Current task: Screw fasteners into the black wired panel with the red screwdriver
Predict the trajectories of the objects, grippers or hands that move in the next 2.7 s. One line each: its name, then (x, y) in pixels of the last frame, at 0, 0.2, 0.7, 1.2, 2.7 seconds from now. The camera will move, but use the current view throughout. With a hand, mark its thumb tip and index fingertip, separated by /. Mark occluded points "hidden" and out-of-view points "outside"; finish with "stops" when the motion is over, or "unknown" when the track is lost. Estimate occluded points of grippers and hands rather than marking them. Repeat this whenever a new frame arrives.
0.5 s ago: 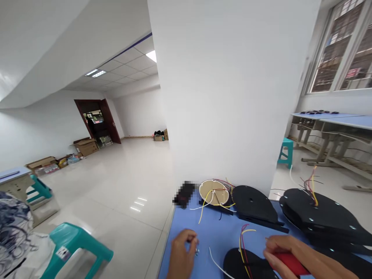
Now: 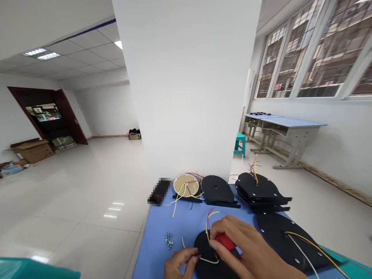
red screwdriver: (223, 243) (220, 244) (210, 245) (201, 234) hidden
right hand: (214, 238)/(214, 242) (213, 241)/(213, 244) (209, 258)/(211, 265) (197, 236)/(196, 236) (185, 241)/(186, 235)

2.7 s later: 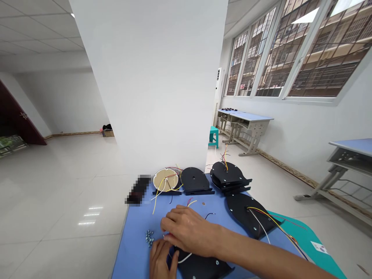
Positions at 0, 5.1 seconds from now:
left hand: (174, 249)/(176, 241) (159, 234)/(159, 237)

